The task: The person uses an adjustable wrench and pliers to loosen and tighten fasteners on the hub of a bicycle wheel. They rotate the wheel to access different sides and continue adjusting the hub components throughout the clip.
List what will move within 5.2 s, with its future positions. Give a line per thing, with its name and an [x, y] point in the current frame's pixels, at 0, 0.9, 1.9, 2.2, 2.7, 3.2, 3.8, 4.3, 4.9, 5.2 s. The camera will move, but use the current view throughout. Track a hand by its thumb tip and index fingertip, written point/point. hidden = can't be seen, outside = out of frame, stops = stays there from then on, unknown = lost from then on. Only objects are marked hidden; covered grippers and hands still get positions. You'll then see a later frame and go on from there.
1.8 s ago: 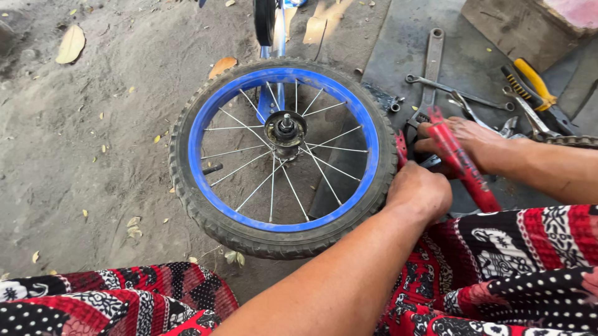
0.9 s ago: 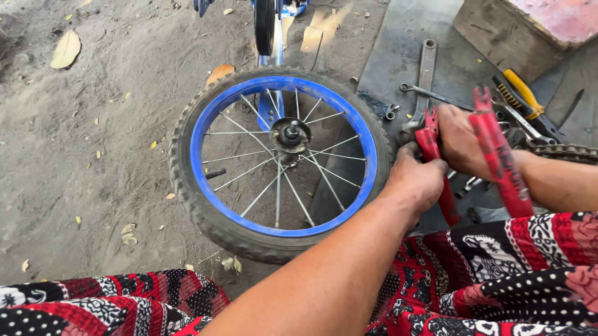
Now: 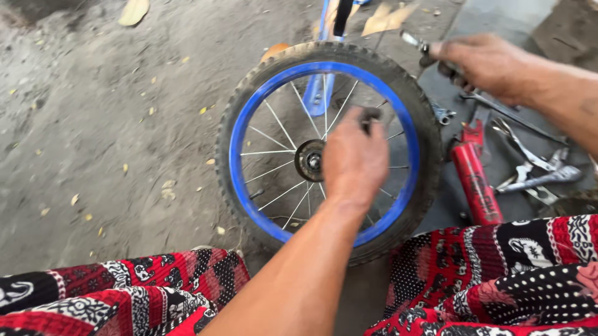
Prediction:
silver adjustable wrench: [439, 58] [403, 108] [405, 166] [399, 173] [401, 174] [408, 176] [408, 175] [401, 174] [410, 166] [416, 156]
left hand: [374, 123]/[373, 116] [324, 138]/[322, 144] [343, 123]/[337, 138] [346, 124]/[338, 135] [347, 124]/[339, 138] [346, 125]/[334, 133] [346, 125]/[334, 134] [348, 125]/[338, 136] stops
right hand: [437, 53]/[428, 66] [385, 105]/[393, 100] [378, 140]/[376, 157] [375, 139]/[370, 156] [376, 143]/[373, 159] [377, 140]/[376, 156] [375, 135]/[375, 157] [377, 140]/[369, 155] [376, 133]/[376, 152] [378, 130]/[385, 153]

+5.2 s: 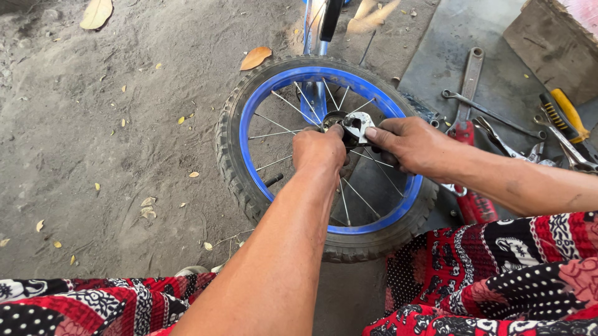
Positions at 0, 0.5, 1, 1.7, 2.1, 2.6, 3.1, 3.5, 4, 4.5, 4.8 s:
silver adjustable wrench: [404, 156] [410, 146] [391, 177] [400, 164] [394, 169] [389, 170] [395, 164] [402, 154] [395, 157] [400, 176] [400, 178]
left hand: [340, 126]/[330, 137] [343, 126]/[338, 145] [339, 128]/[335, 145] [335, 124]/[327, 138] [332, 126]/[325, 142] [333, 127]/[323, 138] [335, 127]/[327, 142] [339, 126]/[324, 144] [336, 123]/[332, 142] [330, 131]/[333, 141] [331, 135]/[326, 145]
right hand: [367, 131]/[374, 154] [370, 129]/[382, 145] [367, 141]/[364, 160] [371, 138]/[370, 157] [366, 138]/[363, 156] [363, 139]/[361, 158] [367, 138]/[366, 155] [372, 133]/[380, 151] [372, 135]/[369, 150] [383, 147]/[378, 158] [386, 151]/[378, 162]

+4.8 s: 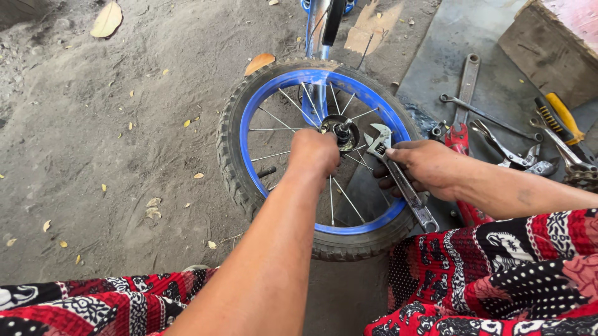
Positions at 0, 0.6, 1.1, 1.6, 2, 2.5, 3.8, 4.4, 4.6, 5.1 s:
bicycle wheel with blue rim: [323, 157] [324, 157] [323, 157] [322, 157] [317, 160] [312, 160] [312, 160] [312, 161] stops
silver adjustable wrench: [402, 178] [413, 168] [410, 169] [408, 169] stops
silver locking pliers: [501, 147] [501, 147] [501, 147] [501, 147] [501, 147] [501, 147] [501, 147] [501, 147] [501, 147] [482, 120]
gray metal spanner: [540, 168] [540, 168] [540, 168] [540, 168] [540, 168] hidden [531, 158] [514, 157] [514, 158] [516, 132]
left hand: [333, 135]/[328, 145] [335, 139]/[318, 139] [346, 143]/[322, 131] [375, 160]/[358, 139] [386, 166]/[375, 152] [387, 142]/[384, 140] [408, 153]/[409, 154] stops
right hand: [389, 151]/[380, 162] [395, 165]/[405, 146] [400, 171]/[407, 149] [397, 173]/[402, 147] [394, 167]/[396, 148] [416, 119]/[403, 118] [499, 153]/[503, 163] [478, 159]/[478, 165] [474, 162]/[470, 167] [491, 138]/[493, 144]

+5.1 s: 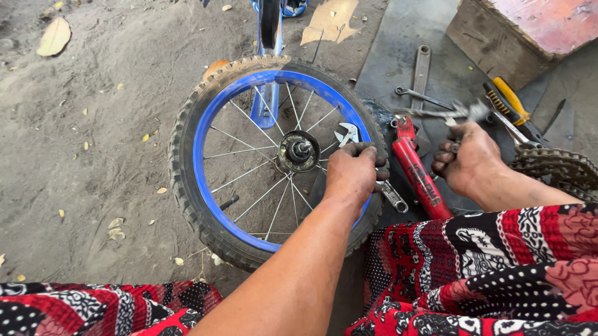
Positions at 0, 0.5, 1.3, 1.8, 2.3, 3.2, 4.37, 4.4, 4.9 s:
yellow-handled needle-nose pliers: [513, 110] [513, 110] [513, 110] [517, 87] [517, 89] [393, 75] [277, 140] [276, 141] [268, 169]
silver locking pliers: [439, 113] [422, 122] stops
gray metal spanner: [473, 121] [464, 132] hidden hidden hidden hidden hidden hidden [438, 135]
left hand: [374, 149]/[378, 150] [372, 147]/[377, 148] [468, 117]/[478, 124] [452, 125]/[460, 128] [462, 114]/[468, 121] [365, 80]/[380, 78] [286, 176]/[273, 145] [284, 176]/[270, 147] [286, 203]/[270, 180]
right hand: [454, 127]/[456, 134] [446, 148]/[443, 158] [490, 121]/[497, 115] [483, 132]/[495, 114] [498, 118]/[503, 108] [433, 71]/[421, 87] [330, 101]/[328, 113] [331, 103]/[329, 116] [295, 173]/[292, 187]

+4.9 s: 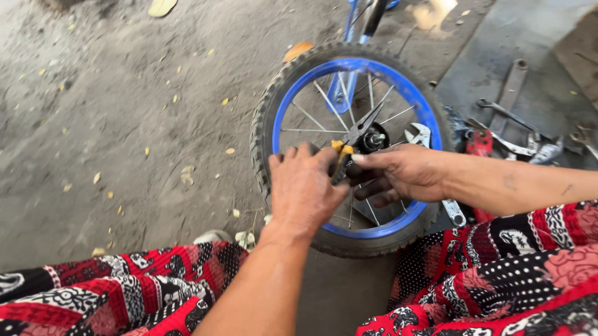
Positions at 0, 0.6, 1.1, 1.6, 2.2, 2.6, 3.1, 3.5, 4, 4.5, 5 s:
bicycle wheel with blue rim: [351, 151] [351, 151] [351, 151] [351, 151] [351, 151] [351, 151] [351, 151] [351, 151] [353, 135] [354, 136] [358, 136]
silver adjustable wrench: [437, 174] [437, 174] [437, 174] [437, 174] [437, 174] [437, 174] [437, 174] [437, 174] [435, 158] stops
yellow-handled needle-nose pliers: [345, 147] [343, 155] [354, 183] [362, 175] [364, 171] [372, 158] [370, 160] [371, 156] [368, 155] [355, 160] [350, 165]
left hand: [345, 185]/[334, 161] [353, 192]/[336, 163] [351, 187]/[339, 173] [363, 177]/[349, 167] [364, 173]/[350, 160] [394, 204]/[356, 143] [387, 195]/[351, 138] [386, 200]/[353, 135] [383, 196]/[350, 135] [356, 197]/[343, 139] [351, 204]/[337, 136]
right hand: [359, 159]/[350, 172] [355, 178]/[349, 181] [376, 210]/[370, 206] [364, 199]/[359, 207] [370, 190]/[361, 202] [378, 173]/[367, 188] [377, 170]/[373, 185] [382, 161]/[375, 167] [418, 143]/[427, 139] [427, 158]/[441, 147] [425, 163]/[444, 143]

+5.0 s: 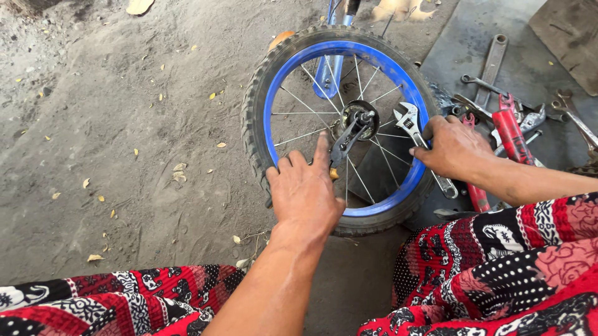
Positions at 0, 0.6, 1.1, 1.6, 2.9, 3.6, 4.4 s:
silver adjustable wrench: [424, 149] [424, 149] [432, 155] [441, 155] [410, 167] [419, 164] [421, 162]
left hand: [339, 202]/[320, 131] [354, 190]/[330, 141] [352, 186]/[330, 145] [347, 185]/[329, 153] [346, 187]/[329, 153] [348, 189]/[329, 150] [346, 193]/[328, 148]
right hand: [414, 154]/[433, 132] [414, 156]/[431, 134] [421, 156]/[437, 143] [418, 135]/[413, 150] [387, 144]/[386, 162] [388, 142]/[388, 164] [382, 136]/[389, 156]

